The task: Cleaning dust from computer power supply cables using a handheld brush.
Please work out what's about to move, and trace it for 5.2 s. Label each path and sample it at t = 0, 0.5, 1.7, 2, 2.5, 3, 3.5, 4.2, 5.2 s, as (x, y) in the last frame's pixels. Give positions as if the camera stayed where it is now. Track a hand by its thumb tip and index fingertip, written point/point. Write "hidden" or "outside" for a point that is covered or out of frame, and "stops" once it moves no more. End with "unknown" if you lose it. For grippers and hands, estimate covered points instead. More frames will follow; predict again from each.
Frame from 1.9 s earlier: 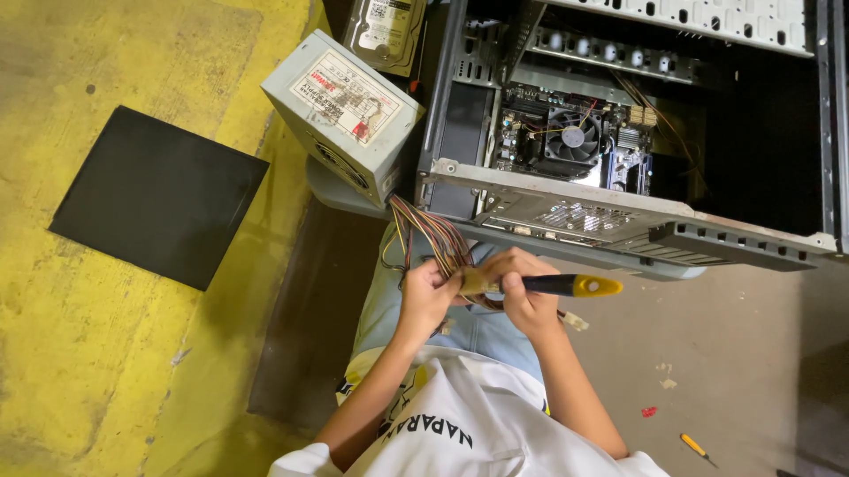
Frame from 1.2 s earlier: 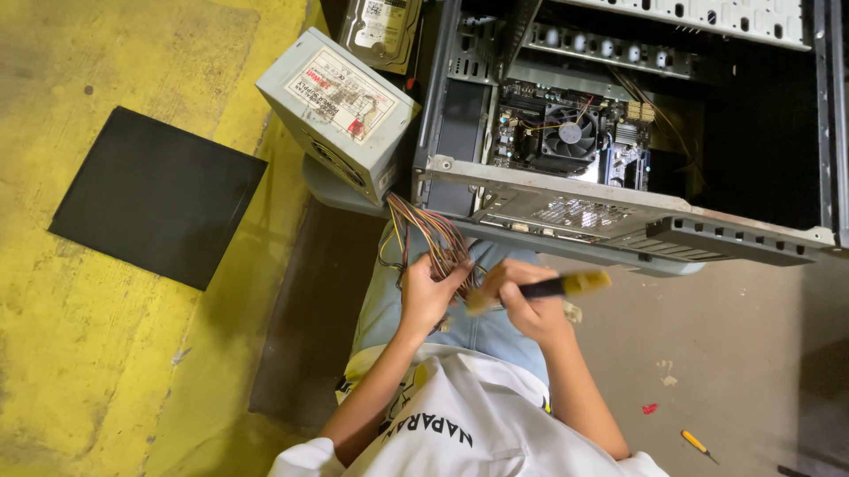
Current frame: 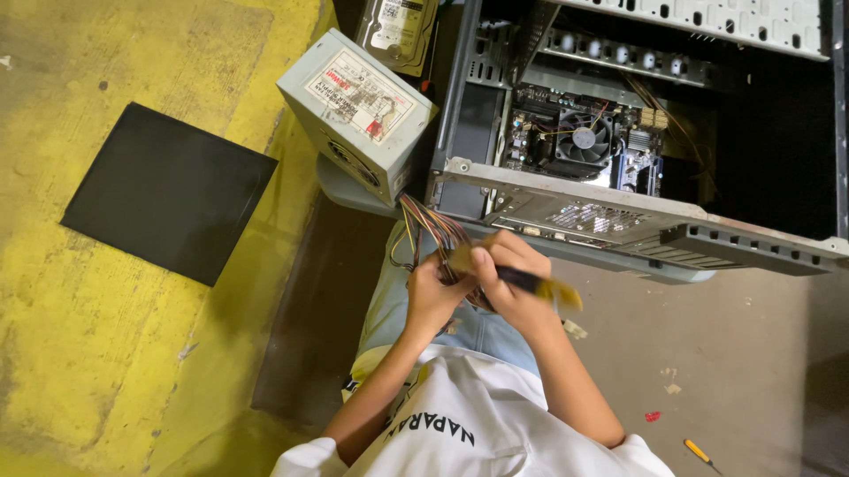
blue and yellow handled paintbrush: (515, 277) (515, 272) (505, 272) (516, 276) (514, 252) (521, 247) (623, 293) (552, 285) (522, 259)
multicolored power supply cable bundle: (444, 242) (447, 249) (446, 256) (447, 258) (446, 249) (460, 250) (460, 254) (455, 257) (452, 253)
left hand: (476, 269)/(459, 269) (484, 273)/(463, 269) (478, 272)/(462, 271) (485, 276)/(464, 269) (480, 280)/(463, 249) (470, 278)/(458, 243) (508, 308)/(503, 297) (515, 304)/(505, 312) (503, 309)/(498, 308)
right hand: (475, 247)/(484, 276) (478, 237)/(475, 261) (465, 237)/(462, 258) (478, 237)/(470, 264) (479, 230)/(481, 256) (490, 245)/(498, 281) (588, 279)/(536, 301) (505, 249)/(496, 280) (484, 240)/(487, 269)

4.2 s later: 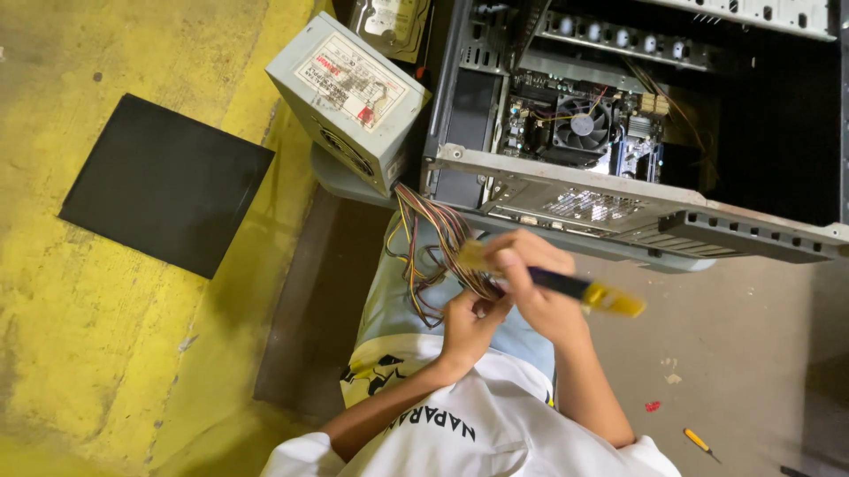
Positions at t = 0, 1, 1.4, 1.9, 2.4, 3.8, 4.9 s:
blue and yellow handled paintbrush: (549, 281) (519, 254) (520, 261) (514, 260) (511, 260) (461, 234) (448, 217)
left hand: (512, 299)/(503, 307) (501, 303)/(496, 302) (504, 301)/(499, 302) (500, 301)/(495, 304) (505, 301)/(489, 312) (501, 307)/(477, 322) (503, 309)/(489, 321)
right hand: (502, 244)/(493, 276) (480, 235)/(484, 264) (476, 236)/(483, 262) (480, 236)/(486, 267) (481, 246)/(489, 266) (433, 232)/(434, 216) (430, 215)/(436, 213)

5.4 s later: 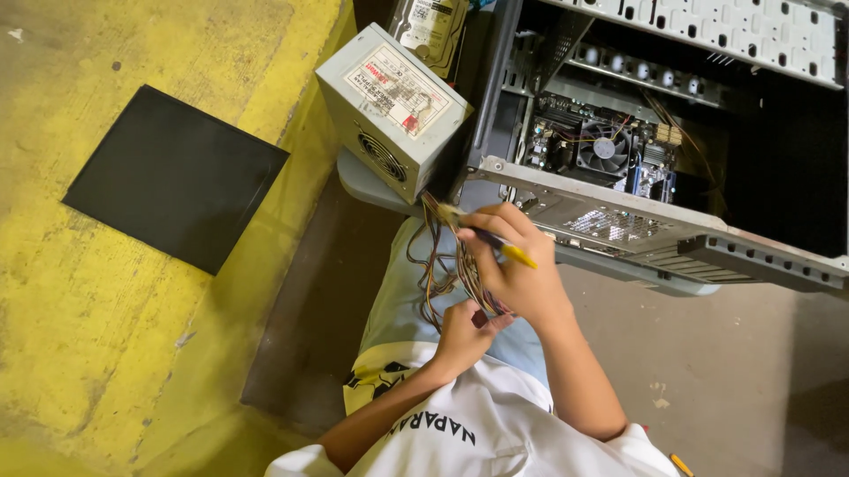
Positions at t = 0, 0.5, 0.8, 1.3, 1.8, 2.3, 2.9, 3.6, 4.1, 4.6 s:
blue and yellow handled paintbrush: (486, 236) (511, 256) (518, 278) (538, 268) (555, 270) (556, 285) (513, 288) (542, 274) (523, 263) (549, 269)
multicolored power supply cable bundle: (463, 266) (462, 269) (459, 253) (458, 258) (458, 254) (461, 261) (454, 251) (461, 262) stops
left hand: (513, 315)/(489, 328) (512, 312)/(497, 318) (514, 314)/(503, 317) (508, 314)/(503, 309) (514, 311)/(504, 313) (511, 314)/(507, 313) (506, 308)/(491, 327) (518, 314)/(501, 324) (510, 316)/(494, 322) (516, 310)/(503, 314)
right hand: (466, 229)/(461, 227) (486, 256)/(490, 258) (489, 288)/(493, 287) (518, 272)/(510, 277) (536, 268)/(515, 269) (531, 276)/(514, 282) (487, 289)/(484, 293) (513, 268)/(497, 271) (503, 268)/(500, 282) (519, 275)/(503, 286)

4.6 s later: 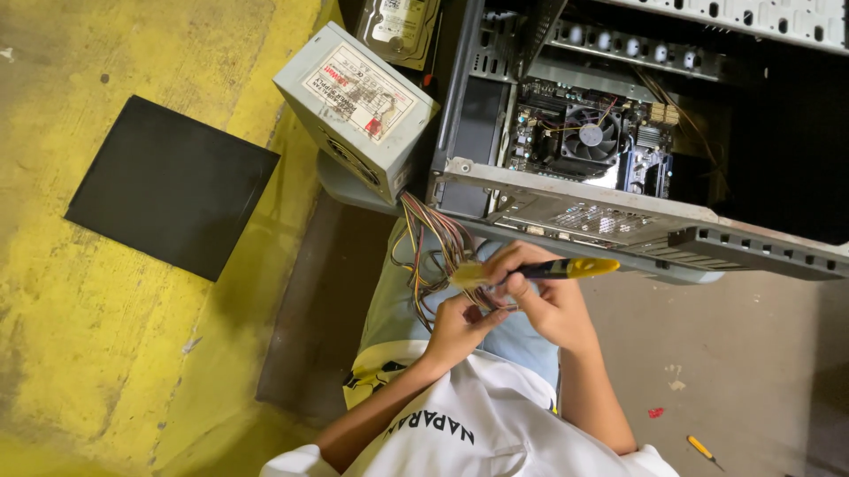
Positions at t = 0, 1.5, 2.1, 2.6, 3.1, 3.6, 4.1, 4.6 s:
blue and yellow handled paintbrush: (535, 270) (521, 270) (533, 268) (544, 261) (536, 258) (514, 281) (519, 284) (516, 259)
left hand: (512, 308)/(500, 312) (508, 312)/(496, 313) (507, 314)/(483, 330) (505, 315)/(495, 314) (507, 312)/(503, 309) (502, 311)/(492, 315) (501, 310)/(494, 318) (507, 313)/(500, 307)
right hand: (503, 278)/(490, 289) (493, 257)/(489, 265) (494, 248)/(495, 255) (521, 234)/(517, 245) (507, 236)/(502, 254) (474, 263)/(474, 280) (488, 269)/(480, 286) (488, 245)/(488, 263)

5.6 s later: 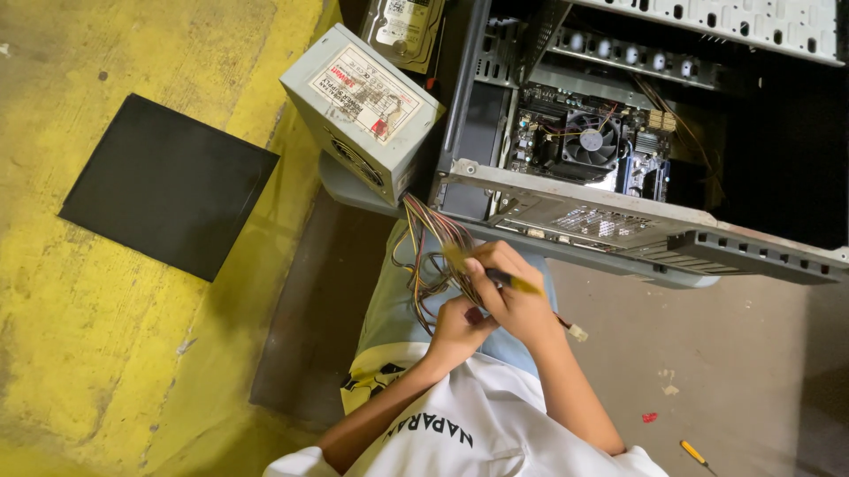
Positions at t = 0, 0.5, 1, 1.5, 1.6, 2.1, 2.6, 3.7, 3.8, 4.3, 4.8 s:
blue and yellow handled paintbrush: (494, 274) (524, 279) (506, 276) (510, 272) (520, 271) (524, 286) (503, 278) (507, 277) (531, 277) (515, 266) (533, 282)
left hand: (502, 319)/(483, 331) (505, 314)/(484, 328) (508, 319)/(482, 334) (509, 315)/(488, 330) (509, 315)/(491, 326) (512, 317)/(487, 334) (509, 317)/(489, 331) (509, 315)/(492, 326) (507, 312)/(498, 314) (506, 316)/(488, 325) (509, 312)/(499, 315)
right hand: (468, 259)/(471, 272) (493, 264)/(495, 293) (472, 260)/(473, 273) (482, 251)/(485, 273) (494, 251)/(496, 278) (488, 253)/(498, 279) (476, 254)/(488, 273) (481, 258)/(494, 279) (501, 253)/(507, 283) (494, 250)/(495, 275) (501, 255)/(494, 264)

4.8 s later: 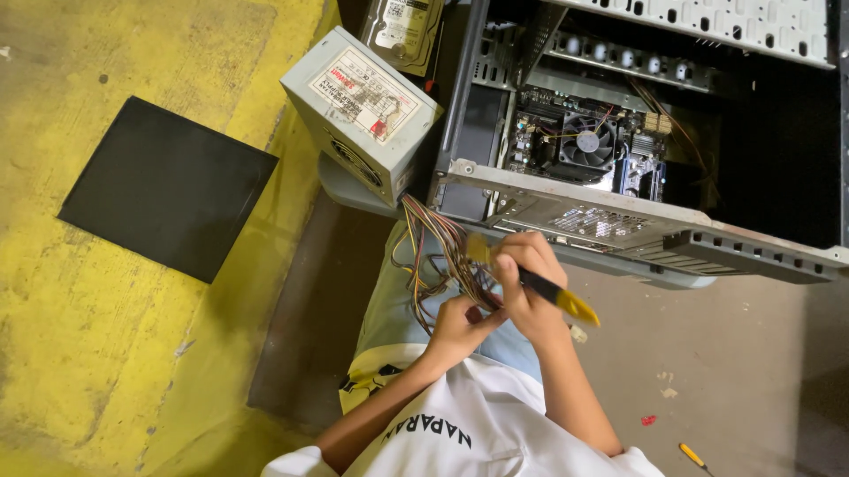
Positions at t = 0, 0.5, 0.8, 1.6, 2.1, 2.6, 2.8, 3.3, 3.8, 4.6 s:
blue and yellow handled paintbrush: (533, 281) (528, 289) (504, 275) (514, 266) (523, 279) (512, 270) (533, 283) (542, 280) (637, 360) (550, 328)
left hand: (509, 312)/(499, 315) (511, 315)/(489, 330) (504, 314)/(485, 326) (511, 313)/(493, 324) (512, 314)/(492, 326) (508, 315)/(496, 316) (511, 315)/(499, 316) (504, 318)/(503, 305) (506, 317)/(506, 317) (520, 311)/(511, 307)
right hand: (501, 255)/(494, 264) (482, 268)/(497, 276) (470, 245)/(487, 277) (489, 235)/(502, 267) (488, 250)/(491, 271) (487, 250)/(499, 278) (495, 252)/(501, 281) (509, 259)/(521, 290) (570, 315)/(576, 304) (511, 317)/(518, 317)

